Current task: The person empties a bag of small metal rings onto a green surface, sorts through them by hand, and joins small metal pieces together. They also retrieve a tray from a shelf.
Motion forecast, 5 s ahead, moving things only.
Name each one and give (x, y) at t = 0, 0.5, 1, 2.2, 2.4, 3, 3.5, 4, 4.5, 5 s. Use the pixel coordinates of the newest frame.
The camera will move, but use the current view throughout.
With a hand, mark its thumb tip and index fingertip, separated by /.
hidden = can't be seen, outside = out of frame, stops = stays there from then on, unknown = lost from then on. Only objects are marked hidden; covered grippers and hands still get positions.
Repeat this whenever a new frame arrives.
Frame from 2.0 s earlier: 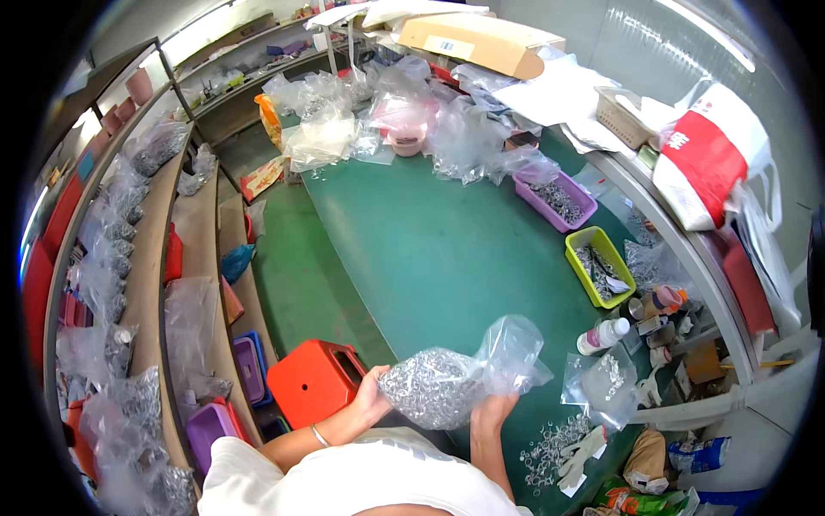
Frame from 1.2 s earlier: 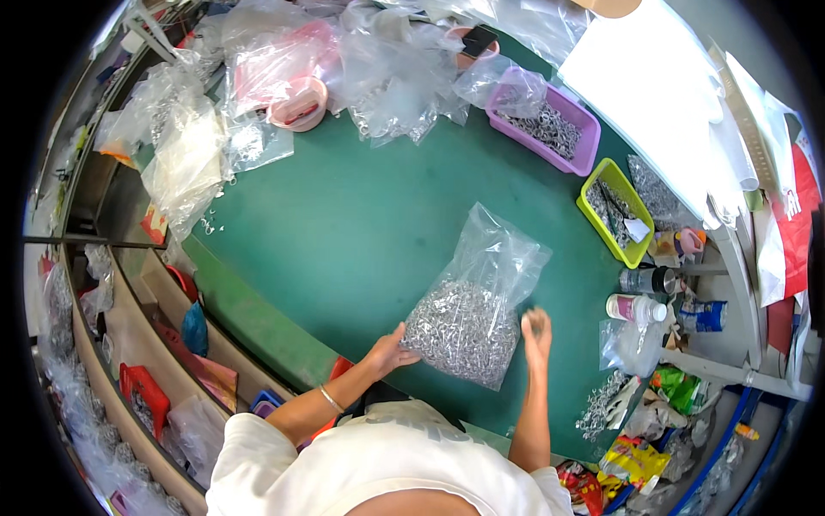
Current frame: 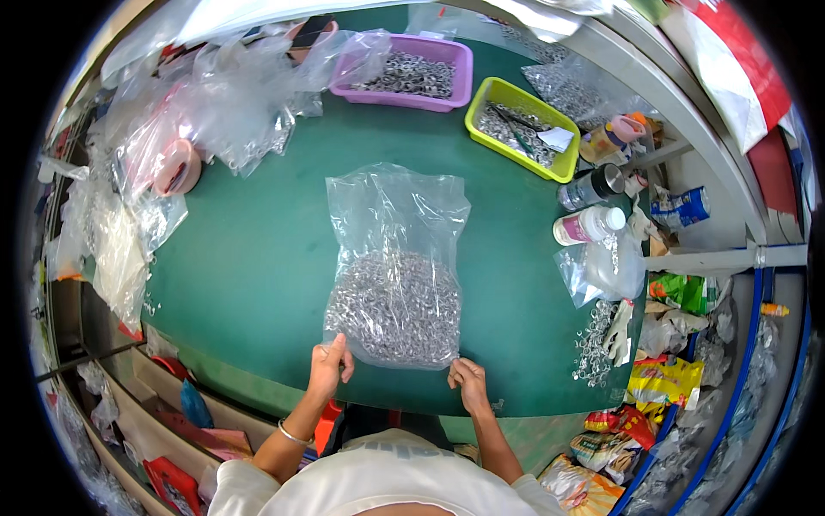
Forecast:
clear plastic bag: (394, 271) (418, 240) (397, 242) (399, 235) (382, 240) (336, 267) (287, 275) (239, 261) (242, 272) (228, 252)
heap of small silver metal pieces: (393, 307) (394, 233) (371, 223) (401, 199) (399, 201) (399, 203) (391, 214) (391, 214) (381, 219) (384, 216)
left hand: (339, 334)/(345, 365) (293, 246)/(303, 287) (290, 270)/(306, 289) (316, 228)/(341, 260) (310, 237)/(336, 267) (266, 275)/(298, 300) (211, 267)/(237, 270) (145, 287)/(154, 265) (163, 278)/(162, 281) (310, 266)/(310, 242)
right hand: (456, 359)/(456, 375) (472, 290)/(470, 314) (430, 315)/(425, 327) (453, 281)/(448, 307) (439, 286)/(436, 316) (369, 351)/(377, 360) (317, 340)/(315, 334) (370, 295)/(373, 281) (402, 200)/(414, 175) (404, 221)/(417, 195)

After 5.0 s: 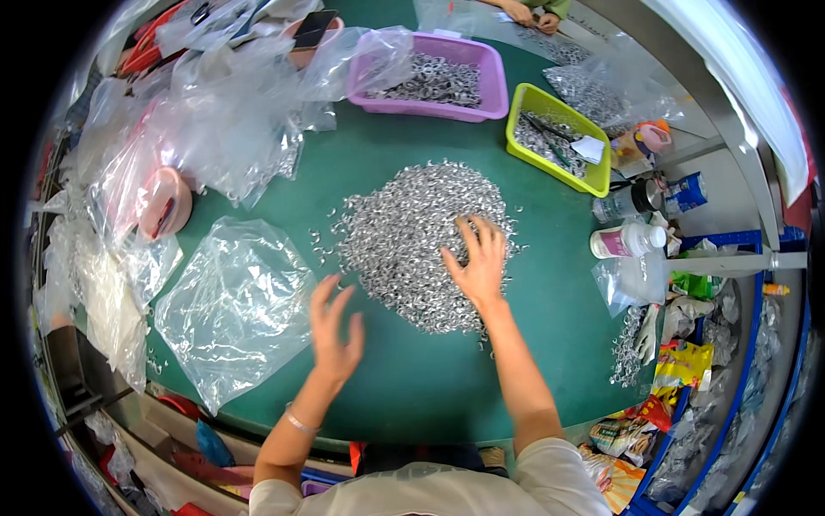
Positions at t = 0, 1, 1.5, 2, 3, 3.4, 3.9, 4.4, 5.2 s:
heap of small silver metal pieces: (423, 245) (451, 242) (442, 242) stops
gray work glove with red cuff: (648, 332) (648, 332) (643, 321) (652, 372) (642, 370) stops
left hand: (350, 316)/(349, 290) (449, 286)/(456, 264) (593, 347)/(606, 329) (613, 335)/(620, 324) (598, 356)/(610, 341) (600, 357)/(610, 344) (602, 381)/(613, 370) (600, 386)/(610, 375) (612, 387)/(618, 376)
right hand: (446, 250)/(461, 221) (510, 330)/(516, 319) (638, 330)/(644, 327) (663, 376)/(661, 368) (642, 372)/(655, 364) (631, 374)/(635, 369) (621, 368)/(625, 364) (624, 366)/(628, 362) (615, 382)/(615, 378)

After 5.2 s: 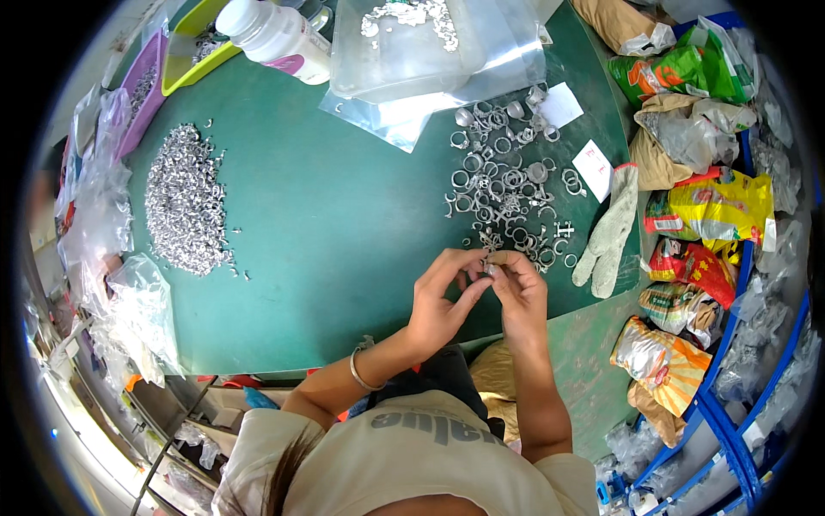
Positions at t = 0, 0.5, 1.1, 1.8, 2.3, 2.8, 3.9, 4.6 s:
left hand: (482, 280)/(485, 257) (463, 280)/(467, 265) (260, 239)/(245, 231) (441, 317)/(453, 316) (442, 317)/(451, 316) (455, 341)/(469, 320) (390, 354)/(408, 346) (369, 332)/(370, 319)
right hand: (490, 269)/(489, 261) (481, 274)/(475, 261) (492, 273)/(453, 279) (485, 302)/(424, 297) (482, 307)/(430, 302) (500, 312)/(429, 304) (448, 332)/(382, 317) (409, 343)/(368, 326)

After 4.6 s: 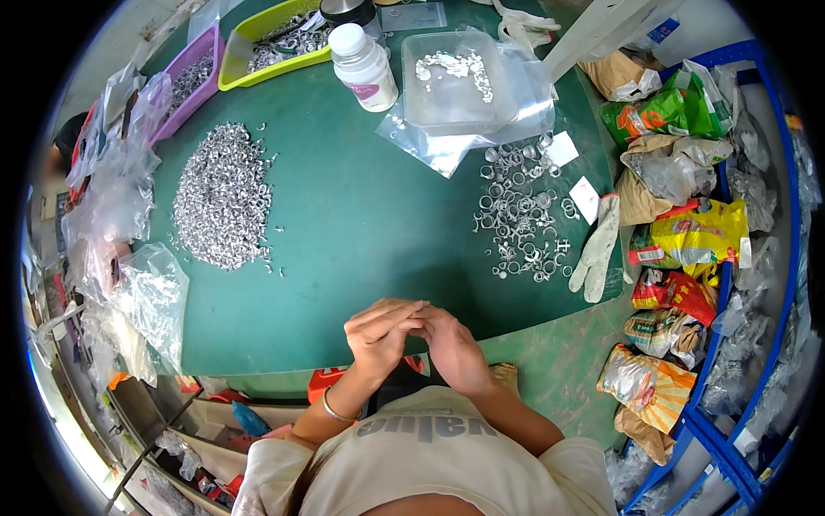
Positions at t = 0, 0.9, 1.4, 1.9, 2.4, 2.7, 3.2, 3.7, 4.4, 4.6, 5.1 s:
gray work glove with red cuff: (597, 250) (597, 250) (597, 250) (597, 250) (596, 235) (575, 227) (575, 243) stops
red plastic stool: (326, 383) (326, 383) (326, 383) (326, 383) (330, 387) (330, 390) (328, 394) (332, 401) (340, 412) (340, 412) (324, 391)
left hand: (417, 314)/(419, 302) (348, 304)/(361, 303) (333, 309)/(347, 304) (340, 342)/(345, 330) (329, 379)/(332, 376) (335, 377)/(339, 375) (342, 386)/(346, 385) (352, 375)/(346, 366) (349, 370)/(348, 360) (344, 369)/(344, 360) (328, 359)/(328, 351)
right hand: (451, 322)/(413, 311) (364, 341)/(355, 310) (344, 344)/(341, 315) (480, 324)/(492, 319) (589, 253)/(605, 242) (571, 255)/(589, 240) (420, 267)/(389, 272) (294, 286)/(287, 265) (237, 236)/(227, 211) (238, 231)/(229, 204) (250, 259)/(234, 236)

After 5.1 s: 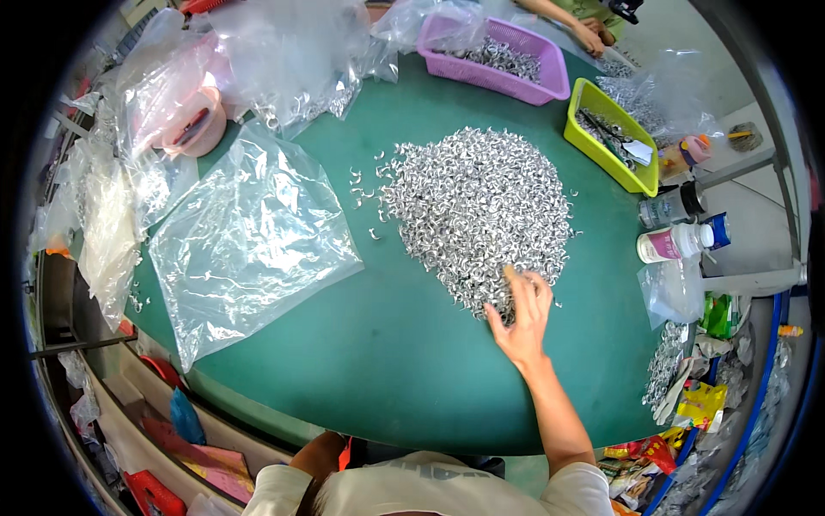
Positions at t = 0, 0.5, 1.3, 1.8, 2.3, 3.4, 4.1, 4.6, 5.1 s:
heap of small silver metal pieces: (477, 214) (482, 226) (484, 247) stops
red plastic stool: (344, 454) (346, 414) hidden hidden hidden hidden hidden hidden hidden
small curved silver metal piece: hidden hidden hidden hidden hidden (487, 423) (488, 432) (487, 438) (482, 441)
left hand: (356, 419)/(356, 409) (349, 388)/(351, 377) (458, 391)/(471, 362) (438, 343)/(452, 337) (429, 346)/(444, 329) (479, 429)/(483, 413) (479, 436)/(484, 423) (478, 439)/(482, 431) (477, 443)/(480, 433)
right hand: (490, 304)/(507, 270) (465, 336)/(486, 302) (527, 394)/(539, 375) (504, 358)/(504, 341) (515, 364)/(521, 345) (487, 427)/(523, 397) (487, 435)/(519, 420) (485, 444)/(502, 441) (482, 449)/(487, 450)

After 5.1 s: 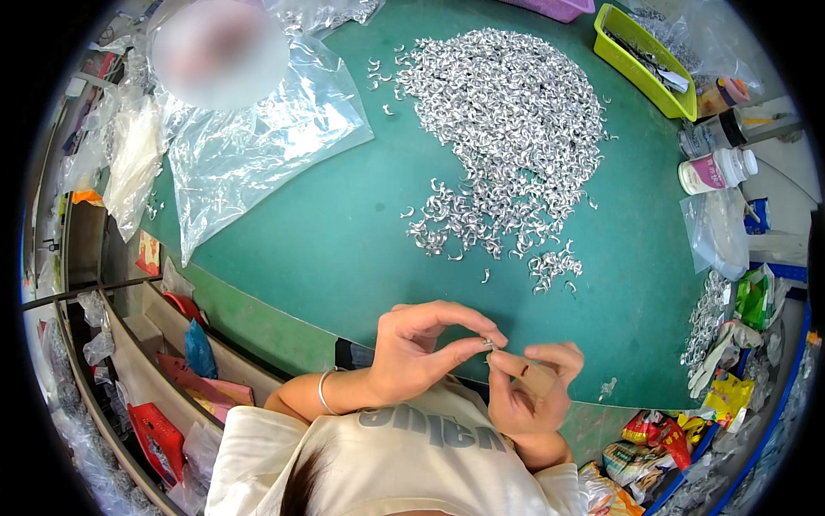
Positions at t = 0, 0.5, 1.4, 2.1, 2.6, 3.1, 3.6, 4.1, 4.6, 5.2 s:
small curved silver metal piece: (489, 343) (493, 347) (485, 308) (485, 335) (493, 349) (504, 352) (659, 313) stops
small curved silver metal piece: hidden hidden hidden hidden hidden hidden (575, 287) (577, 293) (550, 341) (556, 359)
small handful of silver metal pieces: hidden hidden hidden hidden hidden hidden hidden (515, 248) (490, 326) (504, 337)
left hand: (482, 343)/(487, 327) (483, 347)/(492, 326) (477, 319)/(486, 297) (476, 338)/(487, 322) (484, 345)/(492, 328) (487, 346)/(499, 328) (497, 298)/(511, 270) (512, 270)/(527, 252) (523, 343)/(529, 332) (525, 359)/(546, 312)
right hand: (489, 361)/(494, 356) (492, 356)/(503, 362) (487, 314)/(510, 284) (487, 340)/(527, 318) (494, 347)/(533, 321) (508, 346)/(533, 320) (655, 318)/(671, 307) (567, 302)/(582, 282) (542, 347)/(571, 320) (550, 357)/(577, 332)

